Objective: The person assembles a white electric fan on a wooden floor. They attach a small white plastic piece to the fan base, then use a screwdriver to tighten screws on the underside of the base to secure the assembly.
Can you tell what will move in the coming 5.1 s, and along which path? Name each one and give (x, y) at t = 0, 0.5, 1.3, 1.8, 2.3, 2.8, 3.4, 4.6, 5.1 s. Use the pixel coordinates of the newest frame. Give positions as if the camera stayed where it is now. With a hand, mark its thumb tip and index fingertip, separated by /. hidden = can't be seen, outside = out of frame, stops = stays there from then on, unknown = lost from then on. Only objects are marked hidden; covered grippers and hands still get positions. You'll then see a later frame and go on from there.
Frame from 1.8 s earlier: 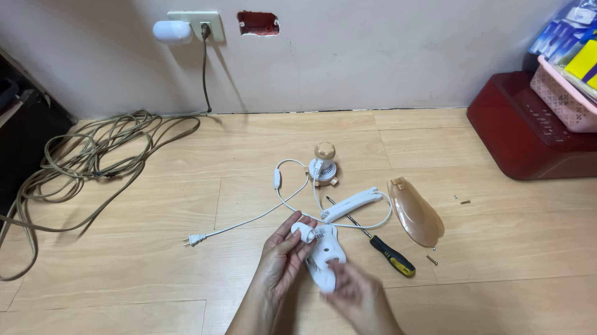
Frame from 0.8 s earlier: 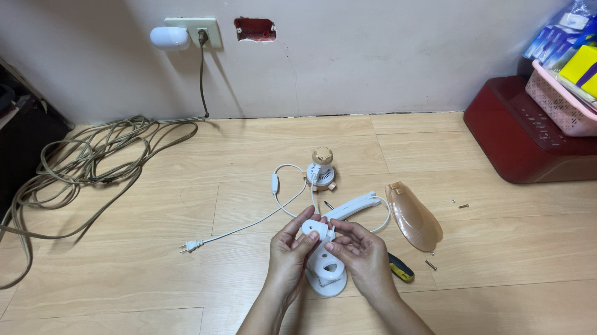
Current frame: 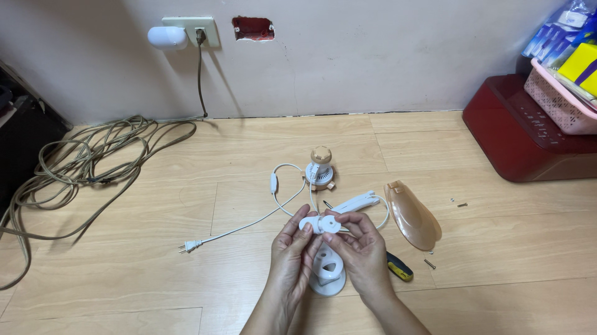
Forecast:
white plastic swivel joint: (311, 224) (312, 223) (308, 222) (318, 220) (320, 222) (325, 224) (311, 223) (329, 222) (325, 217)
white round plastic washer: (329, 224) (326, 221) (323, 220) (336, 220) (336, 223) (340, 223) (366, 225) (345, 223) (350, 214)
left hand: (307, 225)/(308, 207) (309, 225)/(307, 207) (315, 226)/(307, 207) (327, 225)/(319, 205) (328, 229)/(320, 207) (330, 224)/(331, 216) (297, 205)/(317, 219) (330, 217)/(332, 217) (327, 210)/(330, 208)
right hand: (328, 236)/(336, 219) (330, 230)/(330, 220) (324, 231)/(325, 217) (340, 233)/(338, 217) (340, 234)/(340, 223) (338, 235)/(338, 216) (375, 203)/(362, 225) (350, 217)/(349, 217) (364, 211)/(355, 208)

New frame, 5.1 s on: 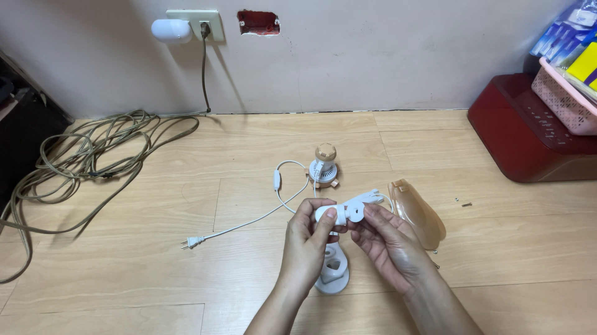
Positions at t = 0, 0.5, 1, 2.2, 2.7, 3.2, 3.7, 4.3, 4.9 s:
white fan clamp base: (333, 263) (333, 263) (333, 263) (333, 263) (333, 263) (333, 263) (327, 255) (333, 244) hidden
white plastic swivel joint: (330, 215) (337, 214) (339, 212) (317, 212) hidden hidden hidden hidden (386, 148)
white round plastic washer: (355, 212) (356, 214) (357, 211) (324, 214) (327, 233) (328, 235) (341, 247) (331, 254) (429, 115)
left hand: (332, 208)/(335, 206) (341, 208)/(341, 206) (344, 205)/(343, 201) (310, 199)/(329, 204) (312, 218)/(321, 231) (302, 218)/(308, 218) (310, 249)/(309, 270) (333, 270)/(307, 249) (445, 143)/(387, 73)
right hand: (369, 209)/(360, 207) (368, 211)/(359, 211) (365, 210)/(360, 209) (323, 235)/(323, 198) (323, 244)/(318, 219) (323, 245)/(323, 224) (340, 254)/(340, 240) (336, 247)/(334, 241) (448, 112)/(445, 107)

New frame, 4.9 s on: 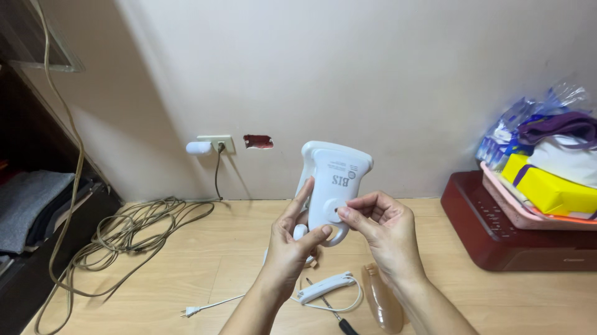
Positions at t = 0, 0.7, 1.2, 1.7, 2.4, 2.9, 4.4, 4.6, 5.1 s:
white fan clamp base: (334, 191) (423, 161) (422, 154) (414, 149) (327, 154) (281, 153) (239, 134) (220, 130) (175, 121)
white plastic swivel joint: (300, 232) (328, 213) (325, 208) (328, 207) hidden hidden (333, 158) (335, 155) (347, 150)
white round plastic washer: (334, 210) (371, 191) (364, 188) (365, 187) (331, 185) (314, 181) (312, 168) (310, 164) (310, 156)
left hand: (331, 231)/(310, 182) (377, 209)/(342, 162) (366, 196)/(337, 159) (366, 194)/(338, 158) (329, 186)/(309, 169) (312, 182)/(291, 164) (313, 174)/(287, 148) (316, 172)/(284, 144) (320, 164)/(283, 129)
right hand: (344, 209)/(347, 205) (386, 192)/(401, 167) (382, 188)/(399, 164) (380, 184)/(398, 165) (337, 231)/(335, 208) (318, 223)/(313, 217) (334, 161)/(336, 155) (337, 159)/(337, 150) (355, 152)/(348, 138)

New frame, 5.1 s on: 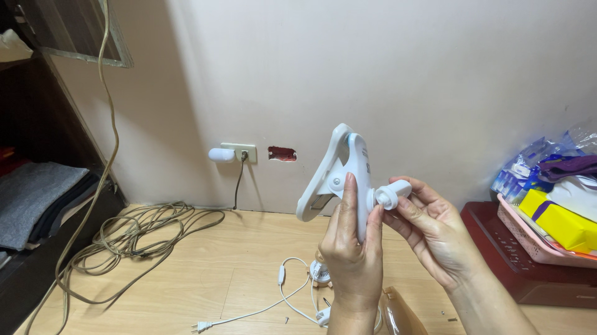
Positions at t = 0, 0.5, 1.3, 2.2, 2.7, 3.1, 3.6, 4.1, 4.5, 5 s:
white fan clamp base: (342, 181) (346, 179) (358, 185) (353, 213) (351, 208) (356, 208) (334, 184) (328, 190) (325, 194) (317, 195)
white plastic swivel joint: (393, 194) (397, 194) (403, 196) (397, 198) (394, 198) (387, 191) (366, 171) (358, 176) (350, 177) (359, 191)
left hand: (378, 207)/(348, 172) (376, 209)/(343, 173) (392, 217)/(379, 191) (392, 221)/(375, 205) (389, 219)/(371, 205) (378, 213)/(366, 196) (358, 191)/(346, 177) (351, 194)/(338, 180) (346, 193)/(331, 179) (350, 206)/(337, 187)
right hand: (403, 197)/(393, 182) (404, 204)/(402, 183) (415, 197)/(398, 184) (404, 202)/(390, 194) (402, 204)/(388, 195) (396, 198)/(383, 188) (370, 178)/(361, 169) (367, 181)/(354, 169) (358, 184)/(347, 172) (369, 193)/(350, 182)

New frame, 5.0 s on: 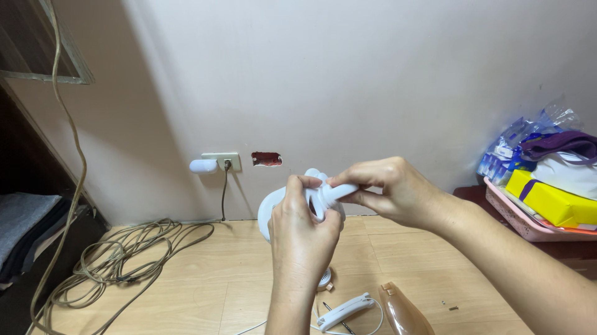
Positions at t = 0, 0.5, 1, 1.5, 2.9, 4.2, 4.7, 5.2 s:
white fan clamp base: (297, 200) (291, 212) (316, 192) (307, 194) (324, 216) (337, 229) (343, 230) (362, 255)
white plastic swivel joint: (339, 193) (345, 211) (358, 197) (352, 201) (346, 209) (365, 207) (365, 205) (378, 225)
left hand: (331, 208)/(316, 190) (329, 218)/(317, 195) (351, 211)/(339, 190) (359, 221)/(335, 188) (355, 229)/(333, 191) (350, 230)/(327, 177) (352, 227)/(323, 184) (358, 252)/(334, 216)
right hand: (349, 193)/(329, 184) (345, 224)/(322, 193) (346, 207)/(343, 188) (348, 213)/(342, 179) (350, 227)/(349, 194) (365, 213)/(356, 200) (364, 209)/(357, 198) (377, 228)/(368, 224)

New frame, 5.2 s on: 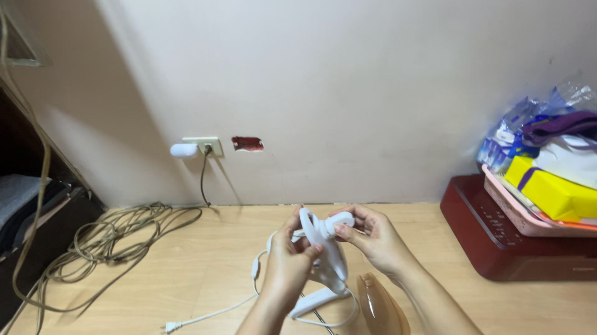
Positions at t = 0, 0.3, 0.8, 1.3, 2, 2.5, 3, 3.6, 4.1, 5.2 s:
white fan clamp base: (324, 252) (344, 280) (344, 312) (315, 329) outside outside (322, 333) (334, 321) (338, 328) (343, 316)
white plastic swivel joint: (340, 221) (357, 247) (339, 277) (335, 291) (329, 311) (326, 306) (335, 307) (350, 298) (349, 291) (352, 282)
white round plastic washer: hidden hidden hidden (310, 321) outside outside outside hidden hidden hidden
small white plastic cap: hidden hidden hidden hidden hidden (319, 311) outside (309, 299) (328, 307) hidden
left hand: (319, 249)/(301, 211) (334, 263)/(317, 228) (313, 294)/(305, 279) outside/(289, 319) outside (328, 319)/(319, 304) outside (317, 306)/(304, 293) (327, 311)/(325, 302) (330, 298)/(326, 301)
right hand: (335, 225)/(331, 220) (354, 252)/(348, 245) (338, 279)/(333, 278) (339, 287)/(333, 288) (332, 308)/(328, 306) (325, 305)/(322, 305) (335, 301)/(330, 298) (336, 299)/(336, 304) (337, 298)/(334, 305) (339, 298)/(337, 295)

